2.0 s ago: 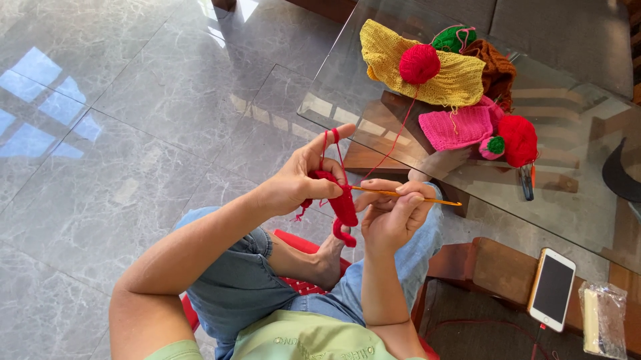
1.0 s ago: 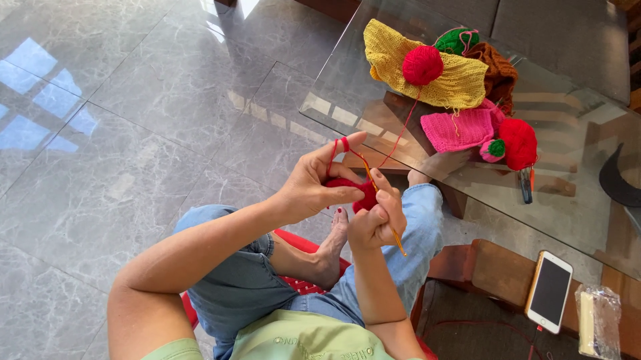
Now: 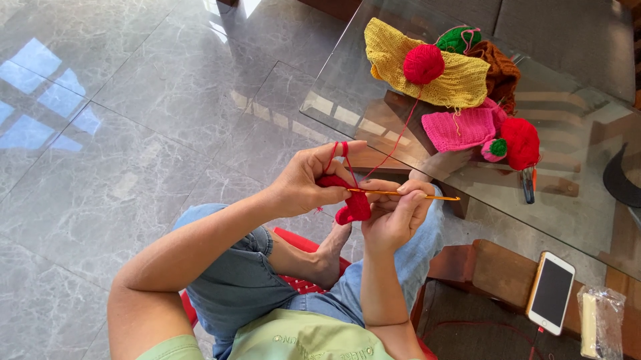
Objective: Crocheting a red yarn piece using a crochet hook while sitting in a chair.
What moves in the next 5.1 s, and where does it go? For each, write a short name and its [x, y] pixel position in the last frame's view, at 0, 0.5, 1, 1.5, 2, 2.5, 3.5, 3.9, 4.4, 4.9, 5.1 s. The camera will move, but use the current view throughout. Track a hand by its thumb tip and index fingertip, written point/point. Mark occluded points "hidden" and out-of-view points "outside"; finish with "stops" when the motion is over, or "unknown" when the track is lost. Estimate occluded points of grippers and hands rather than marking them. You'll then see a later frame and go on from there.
orange crochet hook: [404, 194] [408, 193] [408, 191] [407, 198] [368, 210] [390, 198] [391, 189] [372, 197] [397, 196] [411, 201] [403, 194]
red crocheted strip: [354, 201] [356, 201] [356, 202] [352, 200] [345, 185] [360, 192] [369, 197] [353, 184] [356, 190] [346, 200] [349, 198]
left hand: [347, 196]/[365, 142] [348, 202]/[365, 143] [349, 202]/[365, 145] [345, 201]/[364, 147] [346, 178]/[348, 132] [355, 192]/[357, 133] [353, 188]/[365, 134] [362, 188]/[358, 132] [357, 195]/[363, 144] [343, 194]/[362, 157] [347, 195]/[363, 159]
right hand: [425, 198]/[408, 194] [429, 196]/[411, 193] [428, 192]/[412, 191] [419, 198]/[405, 194] [356, 203]/[357, 192] [403, 202]/[385, 196] [411, 191]/[394, 189] [367, 197]/[368, 186] [410, 203]/[395, 194] [428, 206]/[409, 200] [423, 199]/[406, 194]

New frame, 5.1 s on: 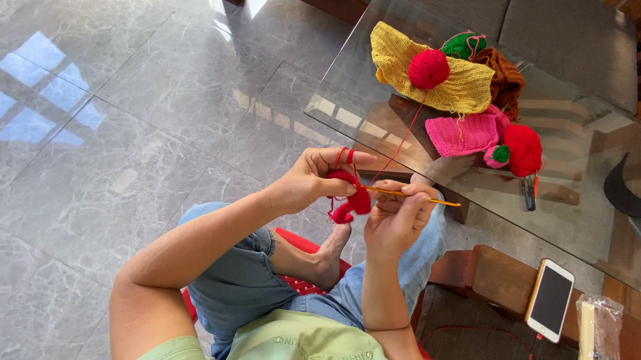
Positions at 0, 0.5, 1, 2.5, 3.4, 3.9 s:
orange crochet hook: [409, 196] [411, 191] [395, 207] [406, 206] [388, 199] [390, 207]
red crocheted strip: [356, 198] [382, 204] [366, 219] [362, 202] [363, 202] [368, 217]
left hand: [354, 195]/[370, 159] [353, 201]/[332, 193] [354, 224]/[343, 106] [359, 204]/[344, 114] [363, 213]/[369, 135] [366, 210]/[376, 164]
right hand: [429, 202]/[412, 196] [435, 187]/[416, 190] [412, 204]/[391, 205] [415, 210]/[400, 201] [403, 209]/[391, 198] [409, 209]/[392, 203]

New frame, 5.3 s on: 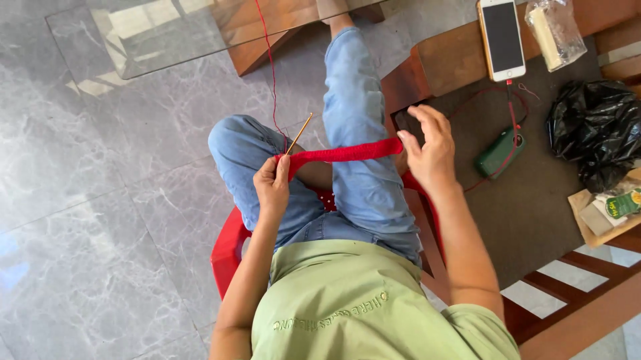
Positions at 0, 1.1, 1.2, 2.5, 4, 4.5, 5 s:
orange crochet hook: [298, 135] [314, 155] [317, 169] [391, 255] [371, 245] [349, 285] [370, 296]
red crocheted strip: [343, 154] [306, 181] [304, 188] [324, 254] [319, 262] [309, 247] [309, 255]
left hand: [284, 158]/[289, 166] [292, 176]/[295, 186] [288, 181]/[291, 189] [258, 219]/[273, 224] [312, 260]/[275, 211] [306, 242]/[275, 224] [316, 263]/[280, 197]
right hand: [401, 132]/[411, 111] [299, 182]/[283, 162] [297, 186]/[284, 178] [370, 257]/[354, 253] [351, 249]/[338, 243] [328, 270]/[321, 269] [352, 300]/[338, 282]

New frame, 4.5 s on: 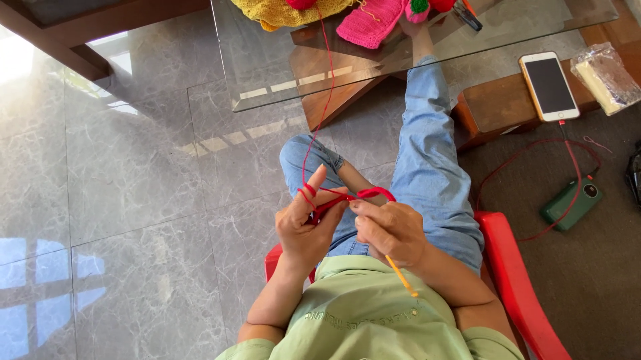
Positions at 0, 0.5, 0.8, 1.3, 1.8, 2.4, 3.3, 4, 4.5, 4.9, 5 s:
orange crochet hook: [381, 247] [402, 248] [416, 220] [371, 229] [417, 219] [403, 211] [412, 215] [414, 226] [415, 209] [393, 202] [394, 206]
red crocheted strip: [349, 200] [347, 218] [355, 225] [339, 212] [353, 222] [361, 230] [350, 221] [348, 219] [354, 226] [355, 211] [356, 213]
left hand: [346, 200]/[324, 167] [352, 223]/[330, 162] [351, 224]/[338, 169] [359, 213]/[337, 170] [352, 223]/[333, 165] [355, 222]/[345, 172] [347, 219]/[336, 168] [349, 224]/[341, 177] [347, 223]/[344, 186] [361, 215]/[344, 172] [363, 216]/[346, 170]
right hand: [362, 231]/[357, 223] [383, 249]/[371, 231] [407, 223]/[388, 219] [359, 217]/[351, 213] [406, 221]/[389, 212] [397, 213]/[379, 212] [399, 218]/[378, 208] [394, 226]/[380, 217] [404, 213]/[386, 211] [384, 200]/[371, 196] [381, 204]/[370, 199]

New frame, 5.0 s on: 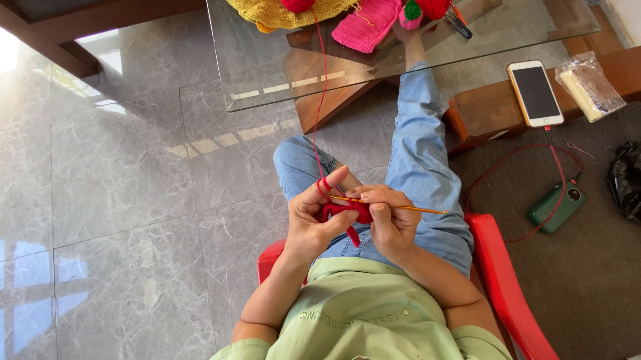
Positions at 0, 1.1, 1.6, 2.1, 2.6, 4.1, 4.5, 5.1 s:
orange crochet hook: [389, 205] [387, 186] [396, 185] [388, 197] [392, 235] [404, 189] [403, 216] [388, 227]
red crocheted strip: [352, 212] [348, 203] [366, 208] [365, 222] [362, 212] [359, 212] [353, 208] [349, 207]
left hand: [359, 215]/[342, 169] [343, 194]/[332, 167] [316, 197]/[323, 201] [328, 257]/[339, 174] [353, 227]/[337, 169] [350, 212]/[337, 169] [346, 202]/[335, 173] [351, 217]/[341, 176]
right hand: [376, 203]/[365, 198] [383, 184]/[369, 190] [396, 181]/[383, 185] [387, 194]/[372, 201] [373, 226]/[372, 218] [401, 186]/[388, 190] [379, 208]/[371, 202] [367, 225]/[361, 215]

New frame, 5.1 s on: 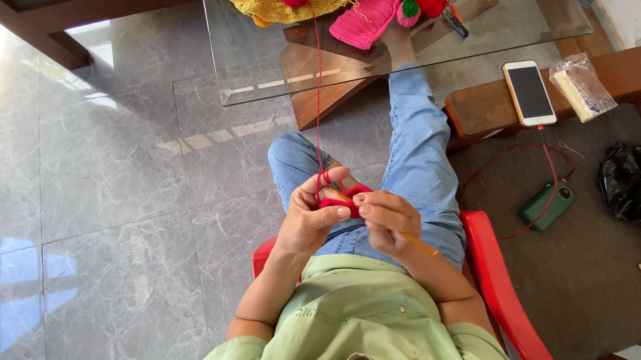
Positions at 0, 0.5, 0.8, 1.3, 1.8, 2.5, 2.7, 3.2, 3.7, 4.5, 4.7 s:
orange crochet hook: [388, 223] [406, 209] [387, 211] [370, 217] [410, 206] [406, 199] [384, 212] [373, 207] [408, 201] [388, 216] [383, 220]
red crocheted strip: [348, 203] [359, 218] [352, 210] [342, 202] [351, 209] [354, 218] [350, 210] [337, 207] [345, 219] [347, 204] [353, 210]
left hand: [350, 213]/[340, 172] [349, 210]/[334, 189] [355, 208]/[309, 145] [352, 214]/[315, 150] [344, 206]/[303, 145] [348, 210]/[323, 153] [356, 210]/[320, 148] [358, 207]/[320, 148] [343, 217]/[323, 154] [352, 205]/[328, 153] [355, 218]/[344, 164]
right hand: [367, 221]/[360, 211] [402, 212]/[384, 208] [376, 209]/[364, 202] [355, 217]/[350, 208] [401, 206]/[386, 200] [401, 200]/[383, 200] [364, 209]/[360, 202] [358, 210]/[351, 199] [398, 201]/[378, 198] [367, 205]/[360, 195] [365, 220]/[360, 207]

